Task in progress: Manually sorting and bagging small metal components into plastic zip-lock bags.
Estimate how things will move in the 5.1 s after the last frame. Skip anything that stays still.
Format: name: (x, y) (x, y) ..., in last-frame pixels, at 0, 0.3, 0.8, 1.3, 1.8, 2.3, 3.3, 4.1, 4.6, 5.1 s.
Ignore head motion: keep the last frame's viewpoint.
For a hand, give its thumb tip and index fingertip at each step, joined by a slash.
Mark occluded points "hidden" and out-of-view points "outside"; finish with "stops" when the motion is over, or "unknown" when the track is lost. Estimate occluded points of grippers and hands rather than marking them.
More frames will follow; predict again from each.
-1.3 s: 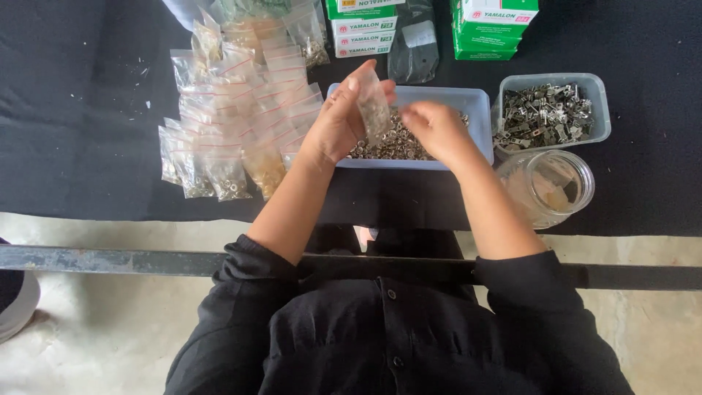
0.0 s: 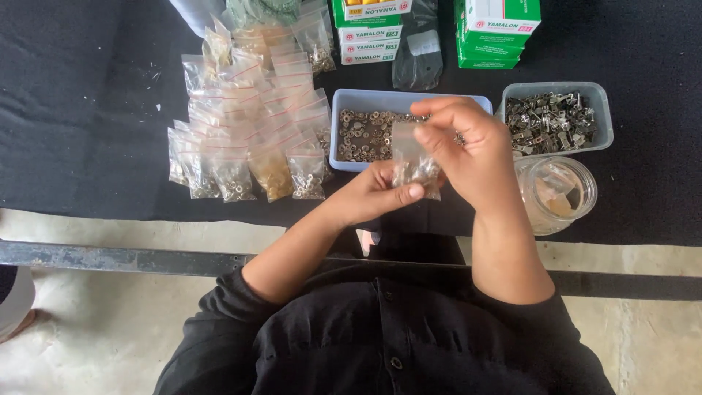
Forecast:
small zip-lock bag filled with metal parts: (415, 161) (408, 162) (410, 164) (325, 25) (315, 36) (321, 43) stops
empty clear zip-lock bag: hidden hidden hidden hidden hidden hidden (568, 198) (439, 185) (417, 195) (409, 183)
left hand: (430, 191)/(435, 187) (428, 184)/(431, 174) (406, 166)/(419, 158) (322, 14)/(320, 28) (299, 32)/(308, 33) (319, 37)/(323, 8) (362, 152)/(371, 135) (408, 184)/(408, 183) (415, 205)/(413, 188) (404, 191)/(399, 186)
right hand: (413, 126)/(422, 140) (408, 138)/(421, 148) (412, 158)/(418, 157) (451, 176)/(444, 167) (461, 190)/(452, 180) (590, 190)/(580, 178) (572, 180)/(560, 184) (462, 178)/(447, 152) (431, 190)/(433, 186) (444, 189)/(456, 166)

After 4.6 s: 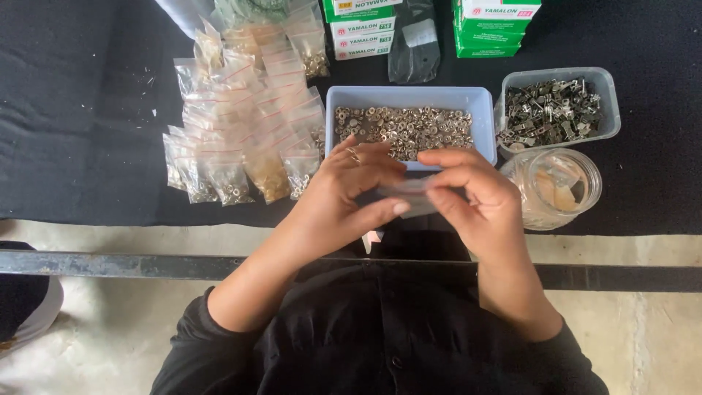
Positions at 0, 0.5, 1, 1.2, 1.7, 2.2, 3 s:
empty clear zip-lock bag: (410, 197) (402, 184) (407, 203) (404, 200) (397, 186) (413, 198) (376, 234)
left hand: (407, 208)/(405, 190) (397, 193)/(393, 187) (396, 201)/(397, 198) (405, 204)/(406, 178) (395, 187)/(387, 184) (412, 202)/(409, 191) (389, 263)/(406, 230)
right hand: (425, 192)/(427, 187) (437, 190)/(449, 167) (435, 173)/(438, 179) (427, 178)/(431, 183) (416, 203)/(412, 184) (409, 213)/(398, 198) (397, 253)/(390, 240)

